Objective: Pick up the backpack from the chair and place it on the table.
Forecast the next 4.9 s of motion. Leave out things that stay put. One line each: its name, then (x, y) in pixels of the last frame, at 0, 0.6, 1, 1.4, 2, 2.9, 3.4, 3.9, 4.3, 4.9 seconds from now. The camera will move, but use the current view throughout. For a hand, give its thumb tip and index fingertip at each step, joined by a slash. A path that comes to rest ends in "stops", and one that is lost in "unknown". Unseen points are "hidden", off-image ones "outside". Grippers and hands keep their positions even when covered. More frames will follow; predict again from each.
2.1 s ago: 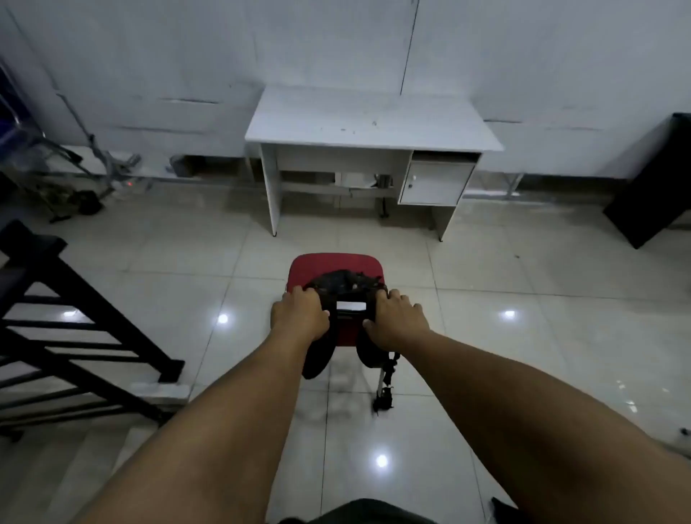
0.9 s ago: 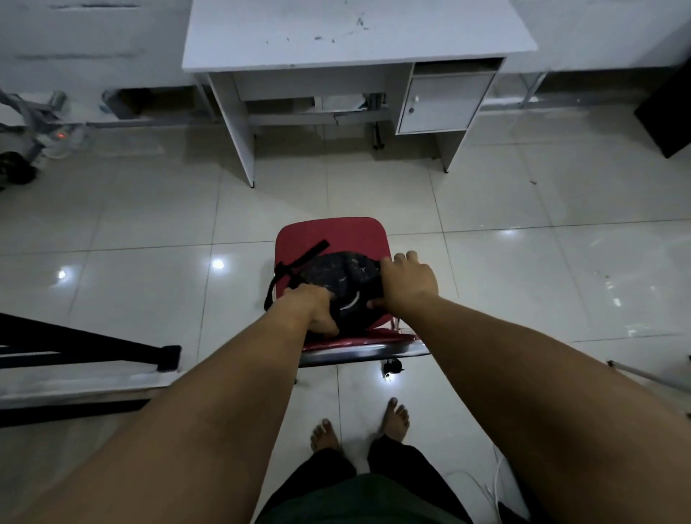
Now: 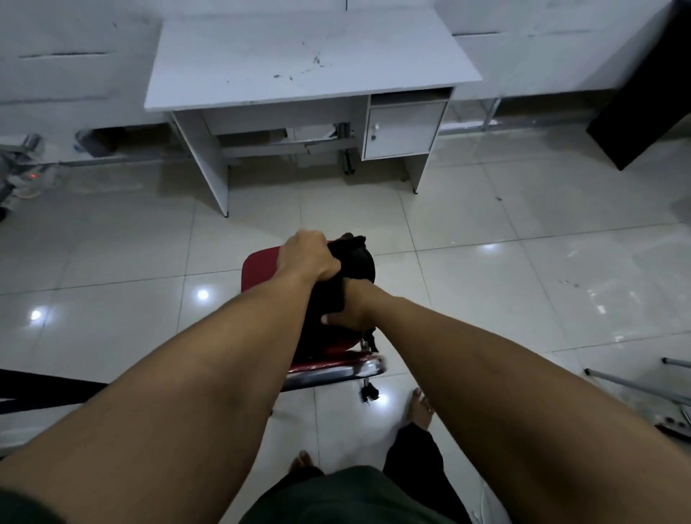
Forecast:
black backpack: (339, 294) (422, 243) (442, 185) (431, 144) (433, 27) outside outside (381, 6) (382, 9) outside
left hand: (326, 262)/(322, 260) (443, 158)/(446, 156) (490, 76)/(480, 96) (437, 43)/(413, 58) outside outside outside outside outside outside
right hand: (323, 319)/(332, 293) (440, 192)/(456, 187) (503, 124)/(501, 113) (500, 64)/(488, 48) outside outside outside outside outside outside

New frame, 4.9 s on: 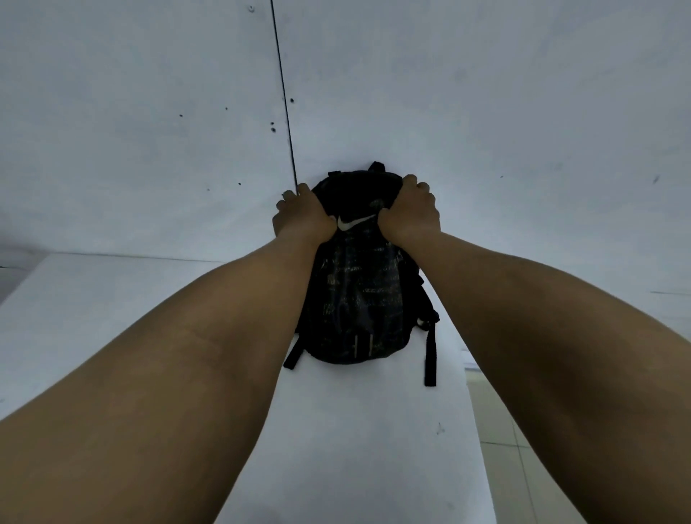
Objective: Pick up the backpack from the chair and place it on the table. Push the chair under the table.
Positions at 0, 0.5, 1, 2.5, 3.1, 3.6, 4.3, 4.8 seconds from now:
left hand: (335, 220)/(299, 191) (292, 301)/(279, 299) outside unknown
right hand: (389, 216)/(405, 188) (339, 300)/(355, 297) outside unknown

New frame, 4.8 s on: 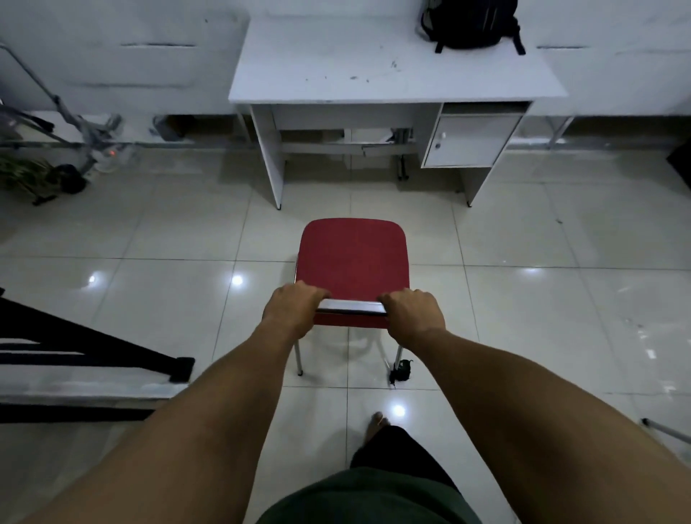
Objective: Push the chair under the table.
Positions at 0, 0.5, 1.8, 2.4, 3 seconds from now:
red chair with metal frame: (352, 276) (356, 253) (357, 187) (352, 171) (359, 169)
left hand: (316, 313)/(331, 293) (335, 268)/(352, 249) (340, 146)/(353, 133) (331, 105)/(343, 96) (338, 82)/(346, 75)
right hand: (396, 314)/(383, 307) (414, 264)/(400, 259) (402, 140)/(390, 138) (381, 103)/(372, 99) (387, 81)/(376, 81)

